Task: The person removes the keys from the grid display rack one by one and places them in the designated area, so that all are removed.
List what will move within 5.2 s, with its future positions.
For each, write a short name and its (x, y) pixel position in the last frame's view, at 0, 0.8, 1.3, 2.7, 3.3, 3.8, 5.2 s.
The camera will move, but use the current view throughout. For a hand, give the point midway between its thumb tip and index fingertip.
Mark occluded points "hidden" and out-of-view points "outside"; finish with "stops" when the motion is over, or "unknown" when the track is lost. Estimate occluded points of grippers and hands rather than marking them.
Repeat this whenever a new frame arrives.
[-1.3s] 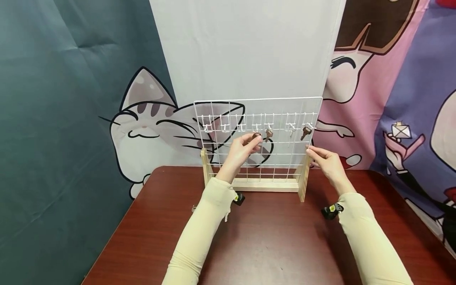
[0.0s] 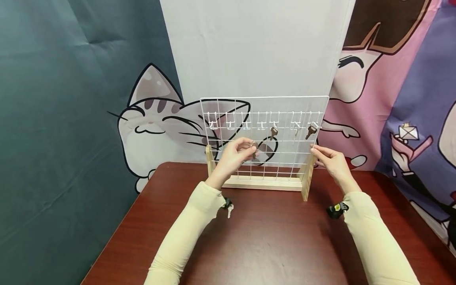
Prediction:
small silver key: (254, 149) (247, 168) (242, 170) (244, 197) (246, 206) (246, 207) (246, 209)
left hand: (256, 146) (248, 166) (242, 167) (244, 195) (245, 203) stops

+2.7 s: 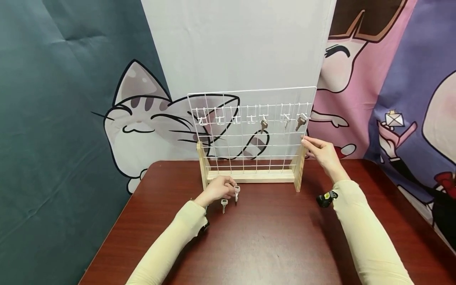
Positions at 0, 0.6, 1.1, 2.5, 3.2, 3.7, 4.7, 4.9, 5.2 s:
small silver key: (237, 192) (239, 201) (239, 202) (239, 205) stops
left hand: (237, 190) (238, 199) (239, 201) (239, 202) (242, 186) (255, 152) (266, 125) stops

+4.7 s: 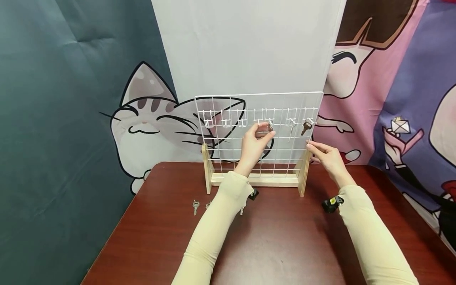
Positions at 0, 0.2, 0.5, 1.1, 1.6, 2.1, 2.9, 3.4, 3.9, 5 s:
small silver key: (270, 128) (269, 129) (269, 131) (275, 136) (277, 139) (268, 152) (263, 162) (264, 184) (258, 192) (261, 210)
left hand: (272, 128) (273, 128) (271, 127) (275, 128) (278, 134) (270, 145) (263, 157) (265, 181) (259, 190) (261, 206)

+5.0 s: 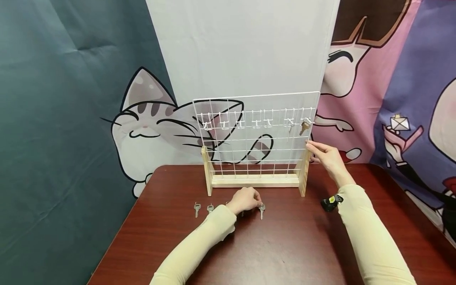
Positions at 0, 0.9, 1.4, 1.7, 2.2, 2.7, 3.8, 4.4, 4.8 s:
left hand: (261, 207) (260, 207) (259, 206) (258, 206) (262, 198) (277, 164) (296, 131) (297, 135) (297, 135)

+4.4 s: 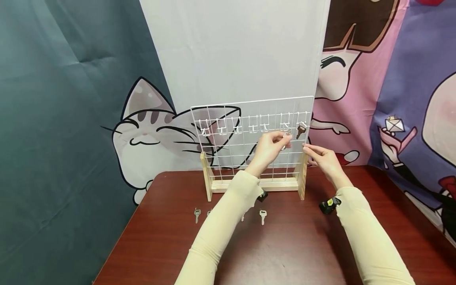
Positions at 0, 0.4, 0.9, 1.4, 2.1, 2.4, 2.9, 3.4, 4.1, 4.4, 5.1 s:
small silver key: (287, 139) (285, 140) (282, 140) (280, 140) (275, 156) (277, 170) (276, 186) (278, 199) (281, 212) (281, 213) (281, 216)
left hand: (293, 138) (292, 138) (286, 132) (284, 132) (282, 153) (282, 169) (285, 188) (286, 191) (285, 204) (286, 207) (285, 211)

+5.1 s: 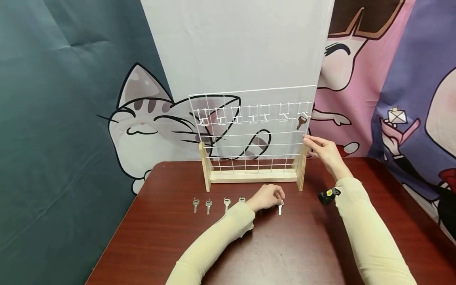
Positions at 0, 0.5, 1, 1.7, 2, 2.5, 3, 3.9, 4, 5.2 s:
small metal key: (301, 121) (301, 121) (301, 121) (301, 121) (301, 122) (304, 125) (308, 129) (303, 151) (301, 154) (292, 196)
left hand: (283, 203) (283, 205) (288, 169) (299, 131) (300, 129) (305, 127) (310, 127) (310, 150) (309, 155) (297, 192)

